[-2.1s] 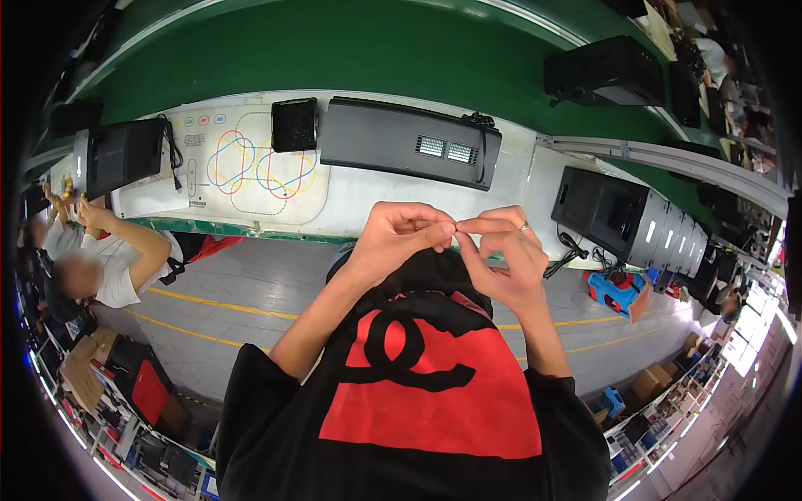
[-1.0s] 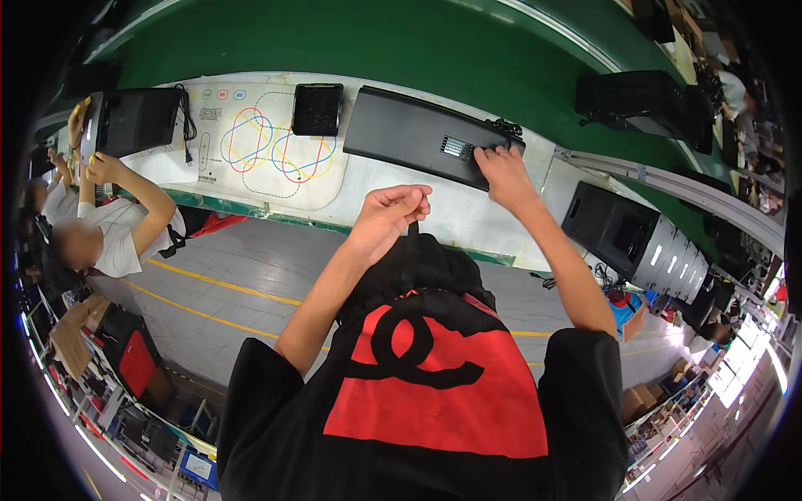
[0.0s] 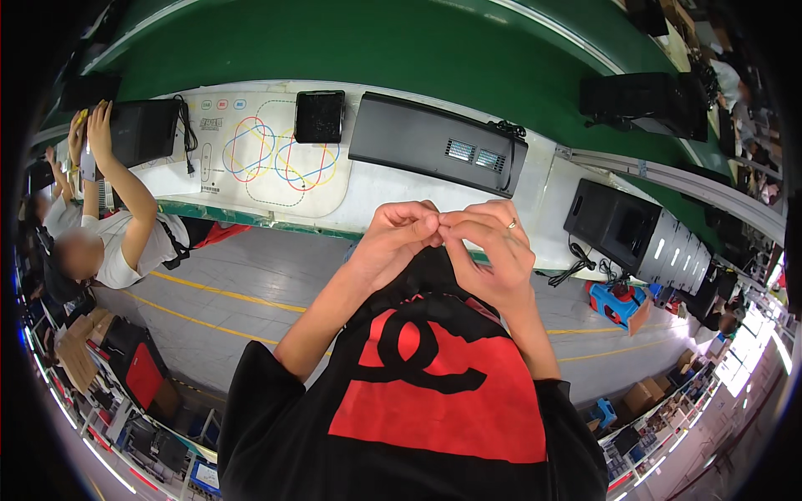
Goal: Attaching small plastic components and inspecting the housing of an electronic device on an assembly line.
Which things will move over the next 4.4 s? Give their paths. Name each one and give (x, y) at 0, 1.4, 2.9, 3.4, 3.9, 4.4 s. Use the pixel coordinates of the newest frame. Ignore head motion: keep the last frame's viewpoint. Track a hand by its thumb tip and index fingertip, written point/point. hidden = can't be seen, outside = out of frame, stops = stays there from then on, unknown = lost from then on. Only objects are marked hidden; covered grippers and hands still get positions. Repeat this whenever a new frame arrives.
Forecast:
left hand: (430, 218)/(439, 223) (335, 168)/(349, 173) (345, 139)/(345, 132) (320, 117)/(318, 113) (315, 111)/(316, 108) (451, 219)/(455, 224)
right hand: (451, 228)/(459, 229) (448, 169)/(449, 151) (530, 200)/(535, 184) (533, 242)/(536, 234) (540, 236)/(544, 228) (477, 227)/(488, 203)

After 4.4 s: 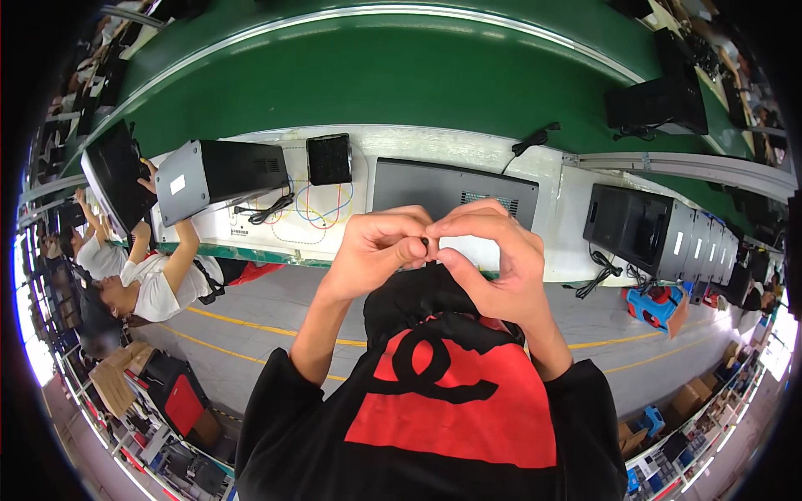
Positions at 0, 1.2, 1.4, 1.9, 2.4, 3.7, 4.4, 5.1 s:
small black plastic plug: (425, 240) (483, 238) (485, 238) hidden hidden hidden hidden hidden
left hand: (424, 246)/(433, 249) (477, 232)/(486, 237) (481, 230)/(490, 235) (445, 205)/(449, 205) (441, 202)/(444, 202) (447, 227)/(452, 213) (328, 180)/(329, 178) (360, 182)/(368, 175)
right hand: (449, 250)/(451, 227) (498, 241)/(507, 240) (501, 240)/(513, 237) (540, 200)/(549, 206) (535, 189)/(541, 180) (465, 235)/(466, 239) (475, 175)/(472, 169) (495, 171)/(498, 170)

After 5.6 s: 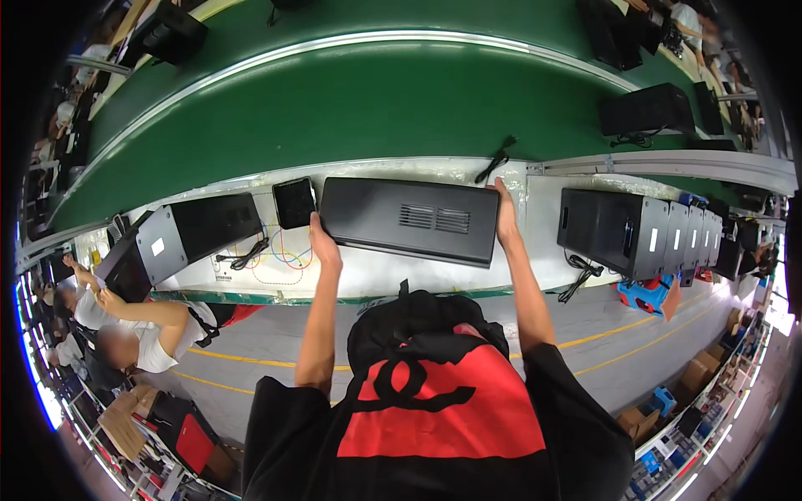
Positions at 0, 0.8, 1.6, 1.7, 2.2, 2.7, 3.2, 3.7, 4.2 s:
black appliance housing with power cord: (409, 220) (472, 43) (545, 79) stops
black appliance housing with power cord: (198, 233) (198, 233) (186, 246) (179, 263) (138, 415) (458, 244) (548, 174) (443, 207) (412, 221)
left hand: (311, 214)/(326, 210) (182, 285)/(185, 273) (157, 269)/(157, 259) (144, 284)/(142, 275) unknown
right hand: (503, 175)/(481, 184) (511, 23)/(502, 27) (552, 105)/(547, 102) (504, 174)/(489, 166) (310, 294)/(299, 345) (566, 330)/(478, 339) (534, 234)/(522, 239) (557, 227)/(551, 232) (514, 223)/(512, 234)

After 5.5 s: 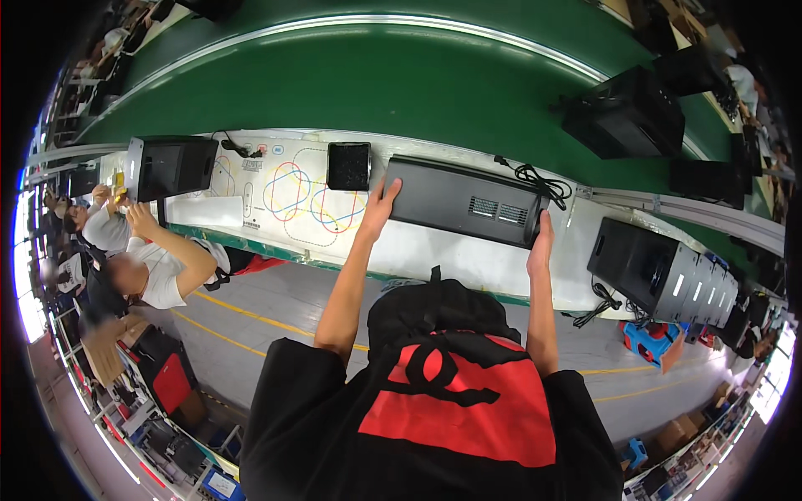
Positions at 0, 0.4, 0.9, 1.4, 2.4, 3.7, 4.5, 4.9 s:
left hand: (398, 181)/(391, 177) (359, 167)/(349, 160) (355, 162)/(352, 159) (349, 163)/(350, 158) (433, 255)/(446, 248) (463, 262)/(468, 261) (474, 282)/(483, 259) (471, 286)/(483, 264)
right hand: (546, 214)/(536, 209) (557, 237)/(554, 229) (550, 283)/(554, 276) (550, 279)/(553, 272) (461, 266)/(473, 246) (536, 241)/(544, 241) (537, 238)/(547, 231) (539, 235)/(551, 234)

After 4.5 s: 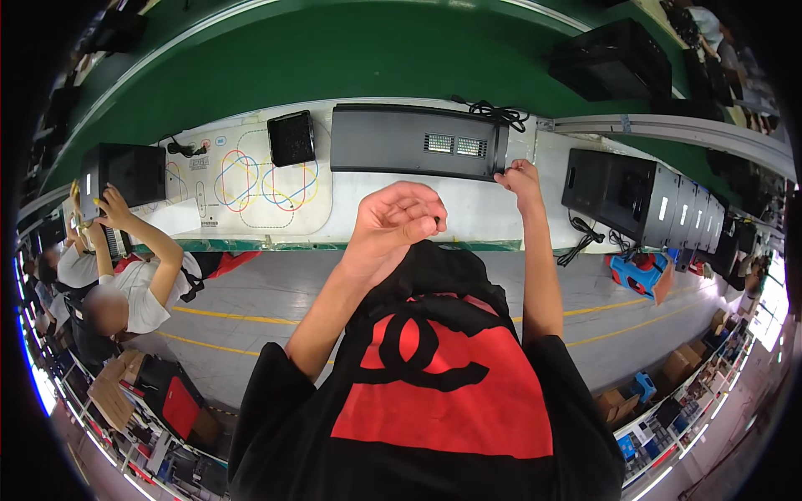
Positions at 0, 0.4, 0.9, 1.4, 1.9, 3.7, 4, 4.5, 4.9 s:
small black plastic plug: (437, 222) (432, 227) (460, 239) hidden hidden hidden hidden hidden hidden
small black plastic plug: hidden hidden hidden hidden hidden (346, 230) (364, 242) hidden hidden
left hand: (429, 225)/(436, 198) (425, 230)/(436, 203) (457, 240)/(462, 227) (385, 207)/(396, 206) (302, 164)/(308, 159) (343, 238)/(341, 201) (363, 245)/(370, 204) (366, 209)/(379, 205) unknown
right hand: (502, 176)/(511, 167) (503, 171)/(515, 168) (468, 247)/(480, 242) (491, 178)/(492, 176) (495, 168)/(481, 153) (377, 227)/(380, 221) (378, 245)/(381, 246) (426, 176)/(430, 175) (431, 171)/(430, 170)

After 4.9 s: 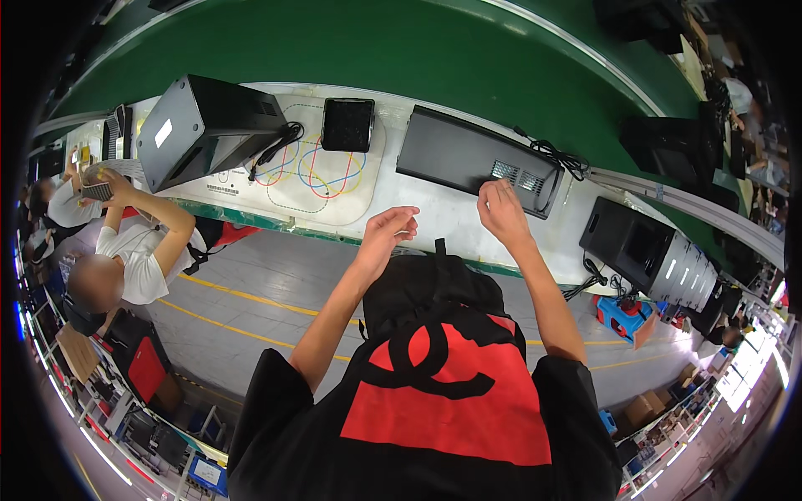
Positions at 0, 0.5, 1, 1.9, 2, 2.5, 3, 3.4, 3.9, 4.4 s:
black appliance housing with power cord: (477, 158) (477, 158) (477, 158) (477, 185) stops
small black plastic plug: hidden hidden hidden hidden hidden hidden hidden hidden (503, 240) (551, 256)
right hand: (487, 194)/(489, 193) (487, 188)/(490, 175) (521, 201)/(531, 201) (543, 194)/(541, 189) (545, 203)/(547, 194) (550, 232)/(552, 223) (553, 246)/(554, 238) (556, 244)/(557, 237) (523, 242)/(542, 231) (554, 258)/(579, 259)

